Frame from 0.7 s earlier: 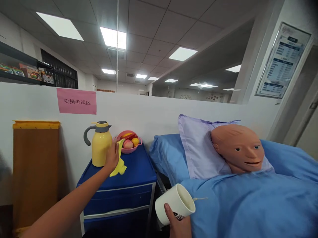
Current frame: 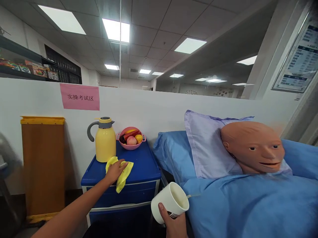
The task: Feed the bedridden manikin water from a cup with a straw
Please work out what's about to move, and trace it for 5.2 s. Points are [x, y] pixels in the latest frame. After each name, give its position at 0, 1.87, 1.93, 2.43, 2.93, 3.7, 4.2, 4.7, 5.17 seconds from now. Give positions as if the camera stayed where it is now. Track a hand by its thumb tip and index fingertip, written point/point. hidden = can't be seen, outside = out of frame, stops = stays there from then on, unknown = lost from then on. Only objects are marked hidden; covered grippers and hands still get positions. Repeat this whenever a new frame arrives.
white cup with straw: [169, 204] [163, 210] [162, 209] [154, 203] [170, 205] hidden hidden [301, 201] [305, 205]
yellow cloth: [122, 173] hidden [122, 163] [124, 168] [130, 190] hidden hidden [242, 194] [242, 197]
right hand: [161, 199]/[172, 192] [154, 216]/[161, 196] [153, 216]/[160, 196] [145, 209]/[155, 191] [159, 207]/[172, 191] unknown

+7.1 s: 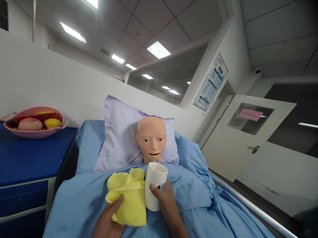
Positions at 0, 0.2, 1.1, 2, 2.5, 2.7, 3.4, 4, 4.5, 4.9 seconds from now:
yellow cloth: [128, 196] [128, 197] [126, 201] [125, 202] stops
left hand: [127, 196]/[123, 185] [127, 197]/[122, 185] [124, 201]/[119, 187] [123, 203]/[119, 187] [124, 203]/[119, 187] [125, 201]/[121, 187] [125, 200]/[121, 187] [125, 202]/[121, 188] stops

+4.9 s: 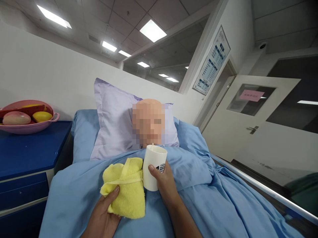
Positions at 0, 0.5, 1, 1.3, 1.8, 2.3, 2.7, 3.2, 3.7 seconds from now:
white cup with straw: [155, 168] [155, 167] [154, 167] [154, 168] [154, 168] [160, 166] [171, 164] stops
yellow cloth: [125, 188] [125, 188] [125, 188] [125, 189] [125, 188] [125, 187] [112, 155] [158, 134] [154, 145]
left hand: [124, 187]/[119, 173] [123, 187]/[118, 173] [122, 188]/[118, 173] [124, 186]/[121, 173] [123, 186]/[120, 173] [122, 185]/[120, 174] [119, 157]/[113, 149] [161, 146]/[167, 142] [153, 156]/[162, 152]
right hand: [149, 164]/[150, 156] [149, 163]/[151, 156] [149, 163]/[150, 157] [148, 165]/[149, 158] [148, 164]/[151, 156] [157, 160]/[160, 157] [171, 158]/[173, 155] stops

